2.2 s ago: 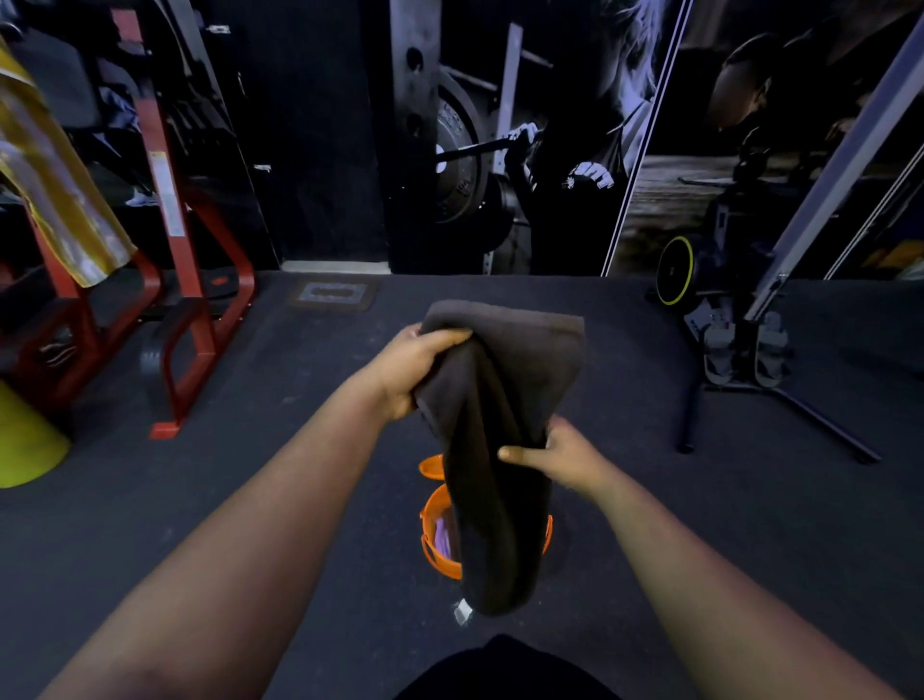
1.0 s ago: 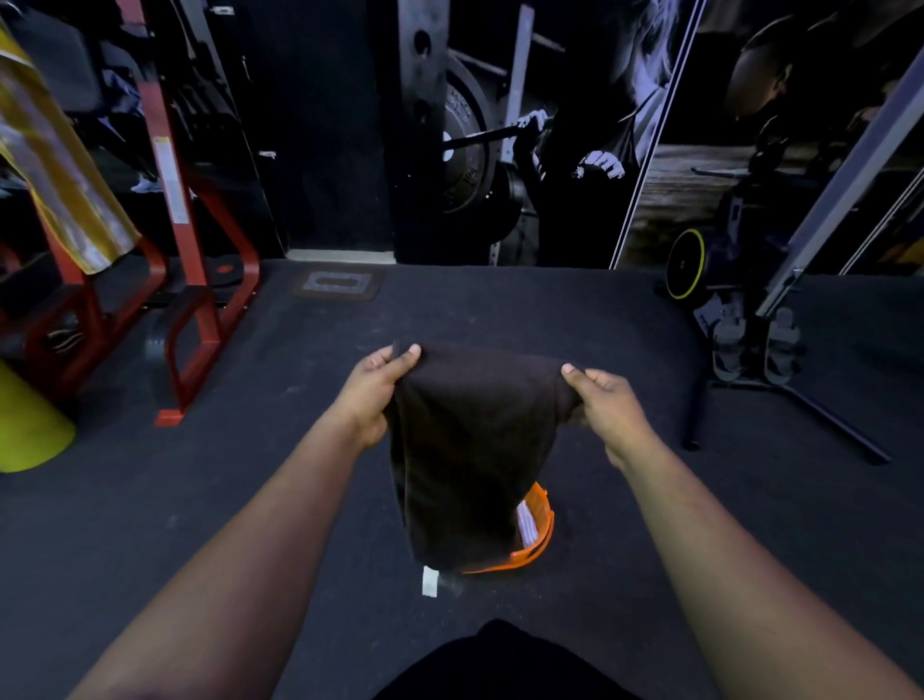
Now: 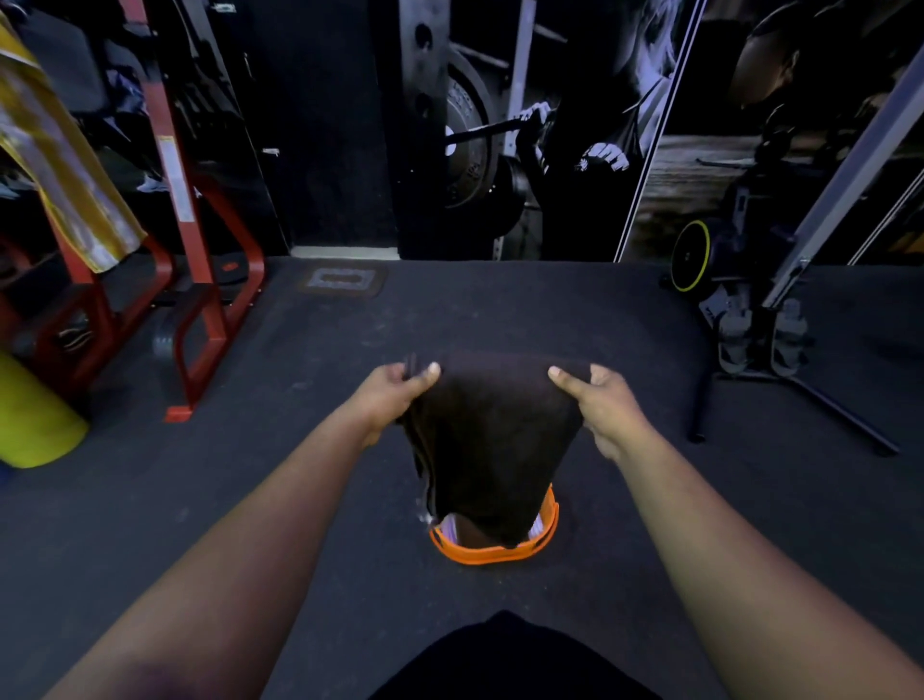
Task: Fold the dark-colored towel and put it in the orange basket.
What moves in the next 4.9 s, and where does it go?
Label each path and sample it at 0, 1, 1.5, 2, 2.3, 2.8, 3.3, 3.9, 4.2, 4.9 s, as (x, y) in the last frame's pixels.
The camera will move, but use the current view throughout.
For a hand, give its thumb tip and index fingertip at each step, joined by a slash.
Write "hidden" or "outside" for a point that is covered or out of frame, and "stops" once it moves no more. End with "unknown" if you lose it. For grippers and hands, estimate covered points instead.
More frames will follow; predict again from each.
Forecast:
dark brown towel: (491, 439) (492, 456) (481, 450) (477, 370) (460, 432) (426, 456) (464, 456) (501, 464) (493, 479) (489, 510)
left hand: (434, 369)/(437, 383) (428, 397)/(415, 356) (419, 381)/(411, 373) (401, 261)/(410, 269) (402, 407)/(405, 402) (374, 418)/(350, 387) (425, 442)/(429, 416) (470, 462)/(477, 456) (466, 479)/(470, 475) (480, 513)/(473, 496)
right hand: (550, 374)/(549, 371) (559, 397)/(568, 387) (569, 399)/(578, 394) (534, 400)/(535, 372) (516, 384)/(508, 385) (483, 424)/(502, 403) (504, 453)/(507, 423) (534, 451)/(520, 444) (524, 471)/(510, 461) (498, 507)/(501, 496)

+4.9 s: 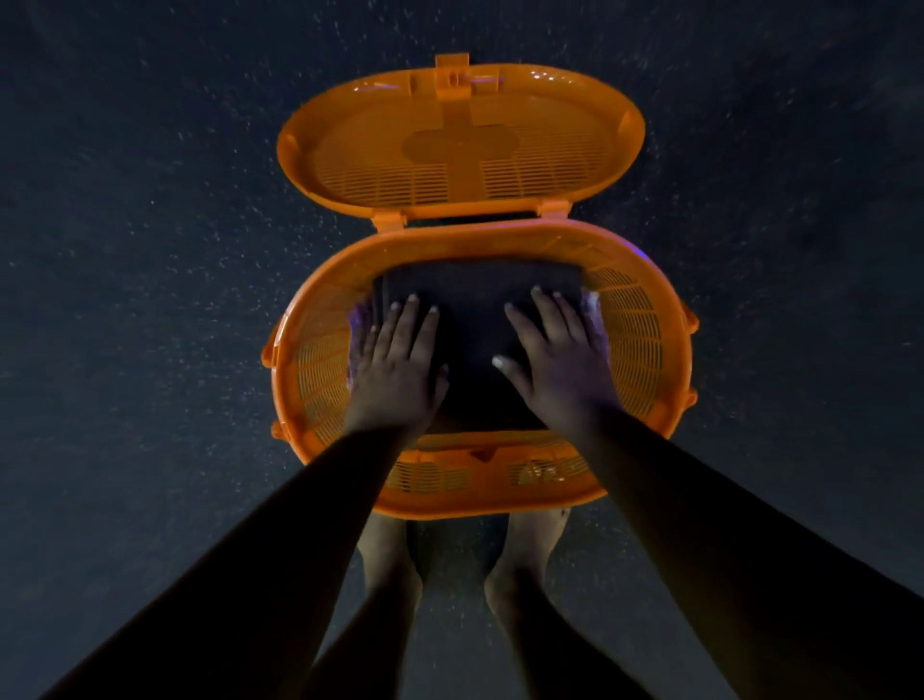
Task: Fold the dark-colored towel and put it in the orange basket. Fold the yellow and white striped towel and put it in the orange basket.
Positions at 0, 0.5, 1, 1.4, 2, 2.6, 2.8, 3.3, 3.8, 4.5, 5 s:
left hand: (445, 362)/(430, 304) (459, 335)/(429, 284) (460, 336)/(429, 287) (460, 339)/(429, 288) outside/(56, 677) unknown
right hand: (500, 354)/(515, 306) (484, 331)/(500, 279) (488, 328)/(509, 282) (488, 330)/(509, 283) outside/(531, 571) unknown

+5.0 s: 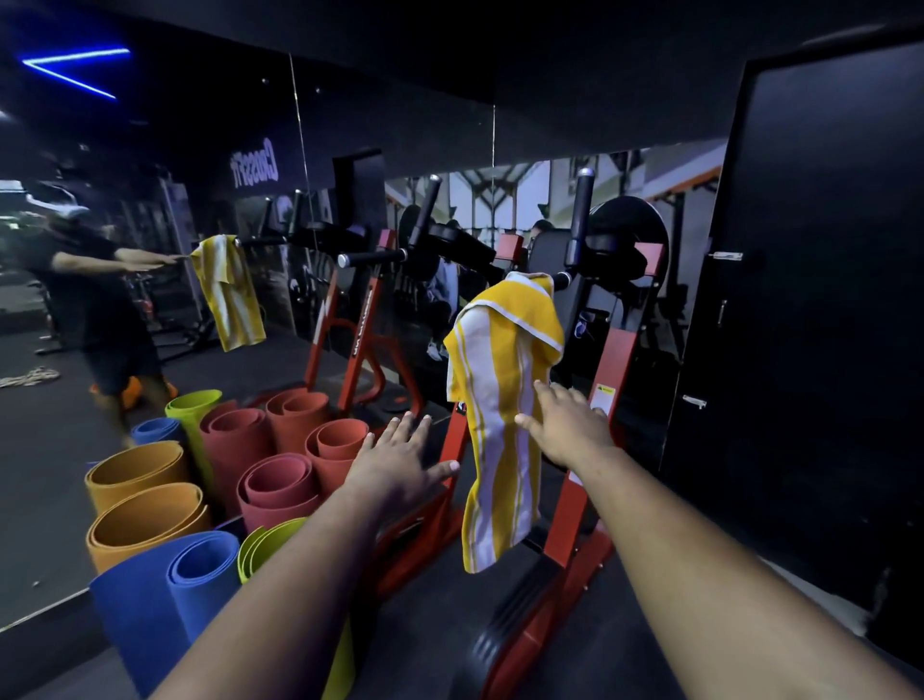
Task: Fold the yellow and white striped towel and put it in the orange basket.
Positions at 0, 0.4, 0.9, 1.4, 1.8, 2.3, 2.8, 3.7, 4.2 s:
yellow and white striped towel: (501, 411) (499, 407) (500, 411) (507, 460) outside hidden hidden hidden hidden
left hand: (457, 454)/(425, 406) (461, 399)/(431, 364) (460, 404)/(435, 369) (436, 512)/(428, 455) outside unknown
right hand: (518, 408)/(542, 375) (523, 341)/(544, 323) (524, 360)/(527, 359) (552, 584)/(566, 580) outside unknown

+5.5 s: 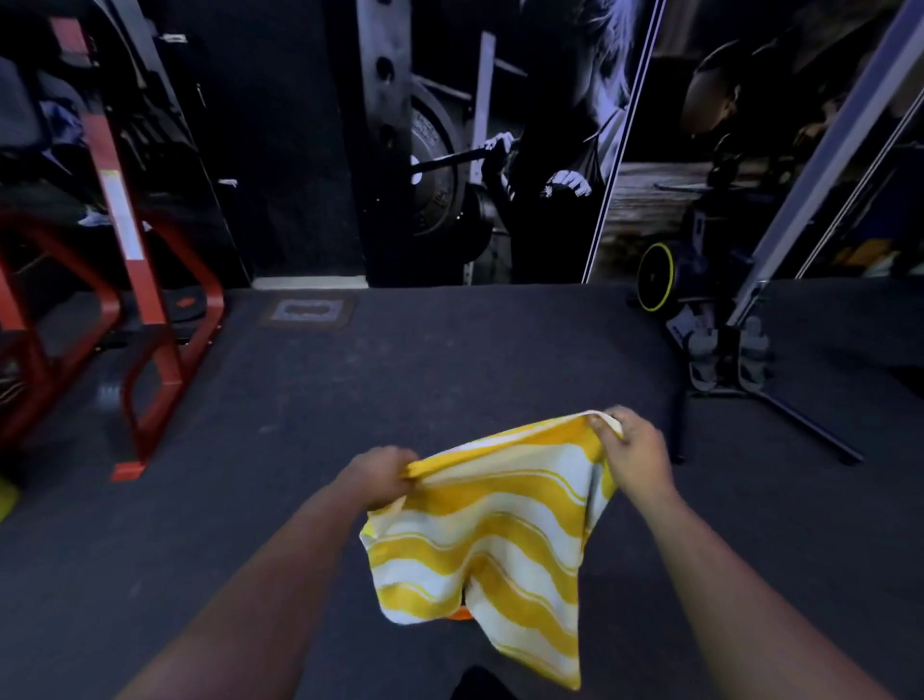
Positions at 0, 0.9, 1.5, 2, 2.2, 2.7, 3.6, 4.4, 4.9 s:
yellow and white striped towel: (498, 534) (470, 530) (467, 522) (483, 539) (471, 526) (489, 521) (481, 547) (472, 552) (446, 504)
left hand: (414, 483)/(413, 480) (407, 456)/(407, 462) (383, 468)/(369, 478) (479, 447)/(465, 451) (424, 474)/(393, 472) (385, 429)/(393, 440) (446, 447)/(458, 450) (453, 456)/(457, 452) (372, 403)/(370, 420)
right hand: (594, 417)/(600, 433) (542, 446)/(529, 436) (561, 409)/(561, 417) (490, 470)/(489, 467) (513, 439)/(514, 446) (556, 423)/(558, 433) (516, 471)/(493, 449) (470, 436)/(499, 445) (553, 437)/(559, 424)

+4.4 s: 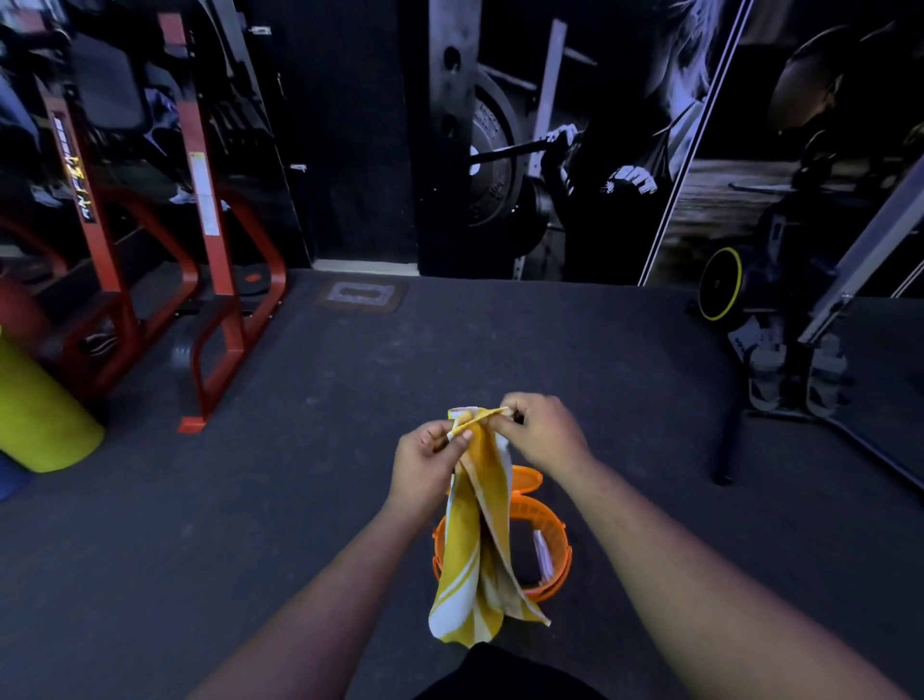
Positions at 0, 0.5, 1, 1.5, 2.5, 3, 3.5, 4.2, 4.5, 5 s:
yellow and white striped towel: (476, 531) (458, 483) (497, 407) (515, 380) (538, 473) (565, 545) outside outside outside outside
left hand: (468, 436)/(472, 433) (396, 377)/(393, 393) (417, 250)/(413, 281) (472, 195)/(465, 209) (468, 357)/(473, 355) (474, 421)/(475, 405) (419, 651)/(423, 577) outside/(490, 666) (485, 632)/(493, 604) (433, 538)/(428, 597)
right hand: (486, 419)/(515, 431) (573, 431)/(582, 419) (657, 265)/(664, 280) (725, 197)/(744, 195) (623, 375)/(617, 376) (717, 389)/(696, 395) (676, 630)/(659, 615) (822, 695)/(751, 631) (798, 699)/outside (837, 628)/(815, 646)

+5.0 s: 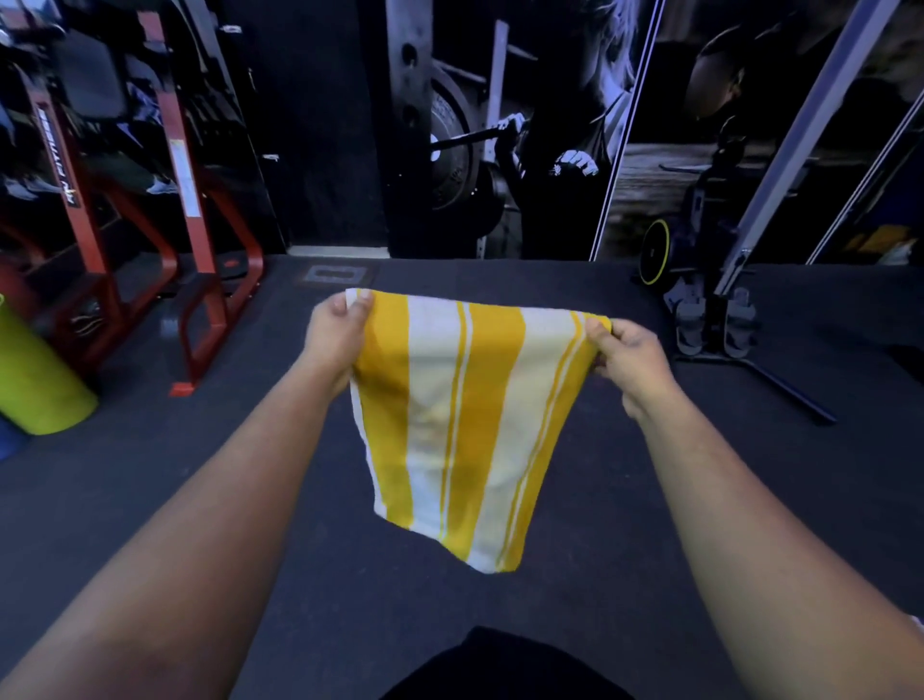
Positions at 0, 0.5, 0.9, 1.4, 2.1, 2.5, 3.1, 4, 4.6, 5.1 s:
yellow and white striped towel: (465, 419) (486, 406) (475, 420) (466, 431) (466, 424) (468, 438) (471, 372) (487, 446) (494, 428) (470, 413)
left hand: (373, 291)/(370, 318) (384, 315)/(390, 324) (389, 315)/(392, 331) (375, 316)/(374, 329) (383, 333)/(376, 343) (380, 322)/(375, 318) (365, 265)/(342, 263) (387, 363)/(391, 380) (406, 377)/(398, 360) (414, 418)/(408, 403)
right hand: (582, 321)/(575, 335) (573, 336)/(572, 339) (575, 342)/(578, 338) (582, 331)/(575, 340) (574, 349)/(575, 357) (588, 329)/(583, 335) (607, 288)/(632, 287) (565, 381)/(556, 383) (575, 406)/(578, 368) (525, 412)/(526, 393)

